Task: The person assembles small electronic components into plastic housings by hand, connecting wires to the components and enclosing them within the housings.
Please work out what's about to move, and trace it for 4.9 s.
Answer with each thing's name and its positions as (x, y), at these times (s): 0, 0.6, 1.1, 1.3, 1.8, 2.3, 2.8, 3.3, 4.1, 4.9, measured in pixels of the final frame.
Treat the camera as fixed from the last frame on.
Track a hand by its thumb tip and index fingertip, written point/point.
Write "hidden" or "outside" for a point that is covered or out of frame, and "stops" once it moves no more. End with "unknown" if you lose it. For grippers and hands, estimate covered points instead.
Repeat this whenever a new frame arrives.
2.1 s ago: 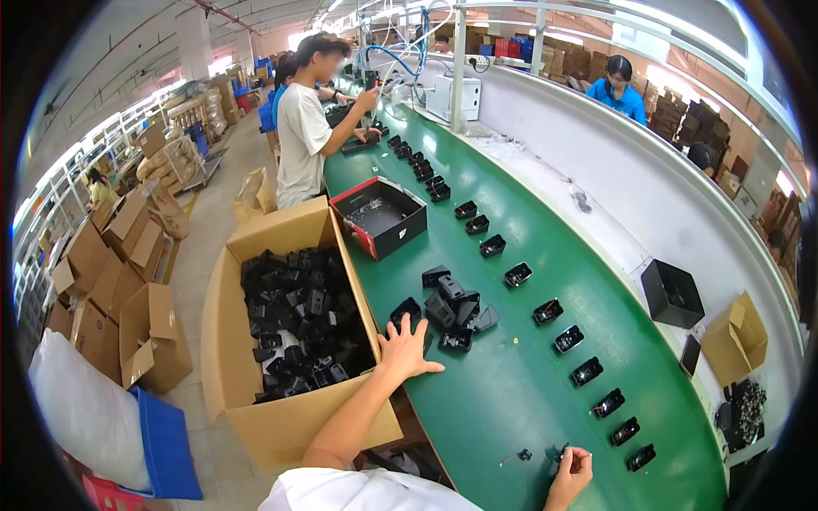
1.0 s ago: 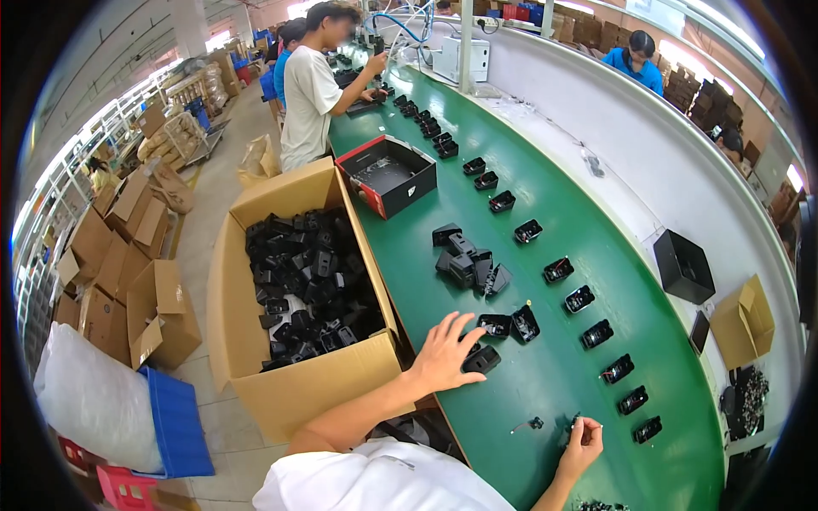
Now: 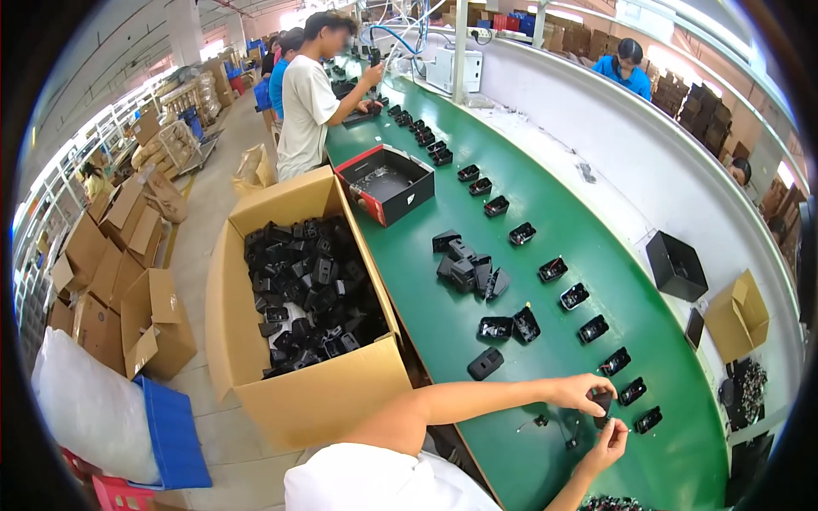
black plastic housing: (601, 404) (593, 411) (594, 412) (595, 412) (593, 415) (592, 413) (573, 415) (572, 408) (584, 414) (582, 410)
small component with red wire: (606, 423) hidden hidden hidden hidden hidden (591, 418) (592, 415) (583, 419) hidden
left hand: (597, 415)/(611, 396) (601, 413)/(608, 408) (583, 422)/(610, 408) (588, 423)/(609, 409) (592, 420)/(606, 414) (596, 423)/(607, 406) (596, 398)/(599, 408) (589, 409)/(597, 403) (599, 398)/(608, 401) (599, 392)/(605, 399)
right hand: (613, 422)/(610, 423) (590, 421)/(592, 422) (595, 421)/(594, 424) (596, 421)/(596, 423) (597, 420)/(598, 422) (598, 430)/(596, 430) (589, 425)/(594, 421) (591, 423)/(597, 420) (583, 421)/(588, 421) (571, 422)/(585, 415)

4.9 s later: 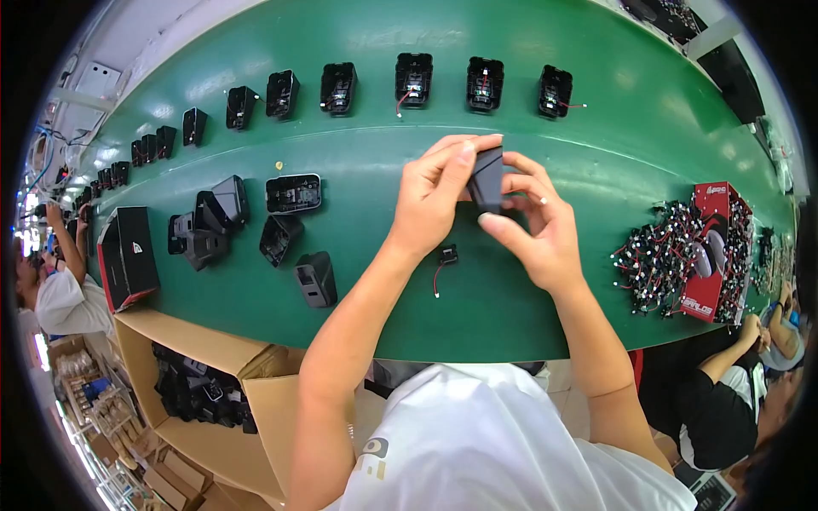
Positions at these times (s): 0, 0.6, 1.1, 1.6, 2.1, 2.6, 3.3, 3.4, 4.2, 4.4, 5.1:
black plastic housing: (486, 179) (494, 179) (515, 181) (605, 114) (607, 103) (583, 110) stops
black plastic housing: (316, 278) (316, 278) (316, 278) (320, 285) (324, 292) (335, 279) (443, 302) (449, 307) (454, 332) (466, 332) (473, 335)
small component with red wire: (518, 255) (518, 255) (518, 255) (518, 255) (518, 255) (518, 255) (495, 317) (477, 330) (466, 338) (493, 340) hidden
left hand: (475, 152)/(496, 144) (481, 166)/(490, 142) (497, 168)/(510, 147) (390, 230)/(388, 205) (331, 286)/(314, 266) (344, 291)/(316, 253) (412, 290)/(433, 241) (418, 294)/(437, 242) (443, 325)/(452, 257) (446, 329)/(460, 253) (463, 353)/(461, 291)
right hand: (485, 224)/(494, 192) (534, 190)/(501, 174) (550, 197)/(511, 164) (602, 143)/(606, 125) (579, 152)/(581, 128) (557, 279)/(546, 245) (508, 319)/(508, 317) (494, 330)/(497, 330) (471, 355)/(469, 336) (472, 358)/(489, 332) (531, 315)/(495, 292)

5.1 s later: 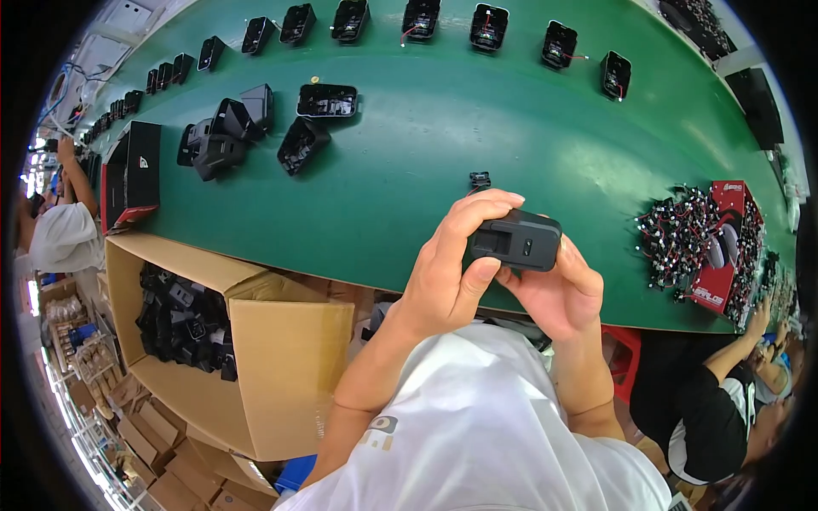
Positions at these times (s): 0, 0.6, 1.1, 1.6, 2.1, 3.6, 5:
black plastic housing: (515, 240) (484, 252) (494, 254) (641, 87) (646, 91) (621, 80) (621, 80)
black plastic housing: (303, 144) (303, 144) (303, 144) (303, 144) (304, 146) (457, 221) (473, 242)
small component with red wire: (479, 180) (479, 180) (479, 180) (479, 180) (479, 180) (516, 214) (482, 268)
left hand: (498, 267)/(499, 203) (461, 268)/(473, 206) (478, 265)/(492, 208) (305, 161)/(279, 134) (315, 159)/(282, 128) (422, 189)/(458, 162) (484, 210)/(491, 211)
right hand: (566, 244)/(527, 222) (540, 258)/(503, 236) (545, 271)/(518, 239) (639, 118)/(642, 92) (646, 114)/(648, 93) (524, 228)/(527, 208) (498, 265)/(494, 261)

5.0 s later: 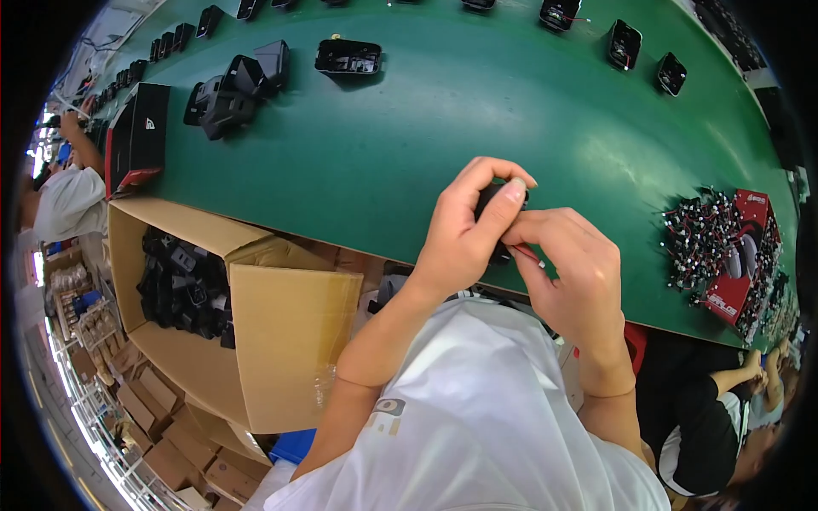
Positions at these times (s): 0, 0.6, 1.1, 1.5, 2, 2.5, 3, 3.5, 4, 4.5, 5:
black plastic housing: (498, 217) (493, 212) (489, 223) (481, 221) (491, 232) (488, 224) (508, 235) (565, 216) (689, 101) (688, 94) (688, 94)
black plastic housing: (349, 57) (349, 57) (349, 57) (349, 57) (349, 57) (349, 57) (349, 57) (349, 57) (351, 63) (452, 112) (471, 120)
small component with red wire: (509, 245) (488, 234) (500, 243) (488, 249) (476, 248) (475, 240) hidden hidden hidden hidden hidden
bunch of wired components: hidden hidden hidden hidden hidden hidden hidden hidden (672, 230) (676, 237) (624, 207)
left hand: (515, 184)/(521, 185) (477, 166)/(507, 171) (486, 176)/(509, 180) (475, 175)/(502, 179) (488, 191)/(517, 196) (478, 180)/(505, 167) (502, 191)/(511, 185) (482, 137)/(483, 140) (376, 91)/(359, 65) (448, 140)/(446, 118) (463, 151)/(465, 128)
right hand: (524, 244)/(522, 239) (504, 242)/(507, 232) (519, 247)/(530, 240) (509, 254)/(514, 254) (499, 251)/(505, 255) (480, 283)/(492, 240) (509, 291)/(506, 240) (575, 263)/(561, 210) (684, 121)/(690, 109) (669, 255)/(700, 218) (608, 203)/(627, 191)

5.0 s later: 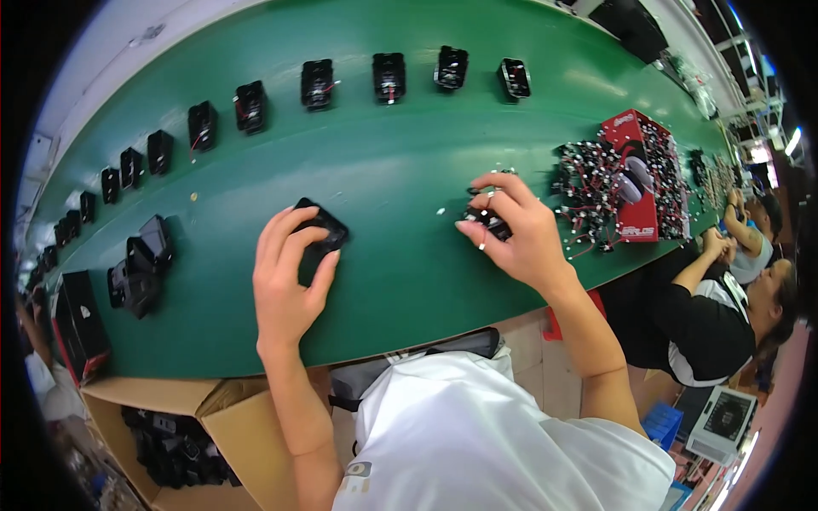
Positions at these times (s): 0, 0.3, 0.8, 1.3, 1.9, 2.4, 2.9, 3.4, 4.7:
black plastic housing: (320, 226) (341, 249) (337, 257) (378, 303) (382, 314) (361, 300) (382, 303) (351, 322) (408, 328)
bunch of wired components: (491, 217) (442, 231) stops
small component with red wire: hidden (494, 179) (496, 177) (475, 275) (400, 335) (408, 300) (433, 291) (385, 327) hidden
left hand: (327, 254)/(318, 236) (348, 265)/(331, 250) (355, 272)/(329, 231) (423, 340)/(360, 238) (430, 345)/(375, 246) (412, 317)/(395, 289) (425, 313)/(410, 292) (399, 335)/(348, 269) (436, 340)/(410, 270)
right hand: (469, 227)/(482, 206) (461, 242)/(454, 217) (505, 183)/(507, 166) (487, 261)/(489, 243) (416, 328)/(411, 317) (421, 300)/(425, 285) (442, 292)/(440, 284) (407, 322)/(407, 308) (440, 347)/(401, 319)

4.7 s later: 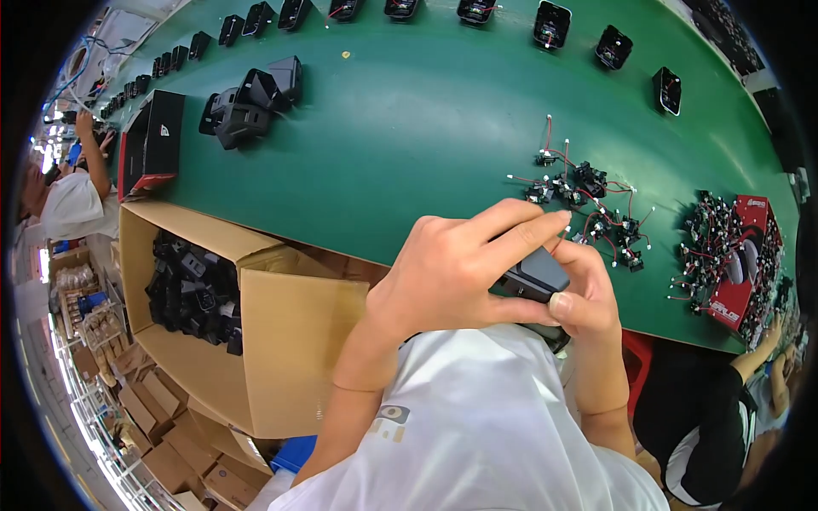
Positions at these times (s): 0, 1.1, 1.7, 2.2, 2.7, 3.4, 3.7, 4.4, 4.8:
black plastic housing: (530, 272) (504, 289) (498, 291) (704, 114) (689, 109) stops
black plastic housing: (242, 125) (242, 125) (242, 125) (242, 125) (237, 131) (279, 188) (374, 197) (525, 255) (518, 266)
small component with red wire: (631, 259) (631, 259) (631, 259) (631, 259) (631, 259) (629, 260) (643, 268) (604, 277) (566, 288)
left hand: (540, 301)/(558, 217) (526, 326)/(507, 252) (517, 333)/(510, 258) (282, 132)/(253, 109) (259, 123)/(216, 114) (281, 184)/(263, 169) (387, 206)/(349, 160) (528, 301)/(525, 215) (510, 320)/(525, 204)
right hand: (548, 308)/(517, 263) (545, 293)/(491, 280) (546, 289)/(473, 281) (699, 136)/(710, 128) (703, 140)/(707, 114) (618, 275)/(638, 257) (631, 270)/(652, 244) (595, 299)/(605, 274) (558, 298)/(576, 286)

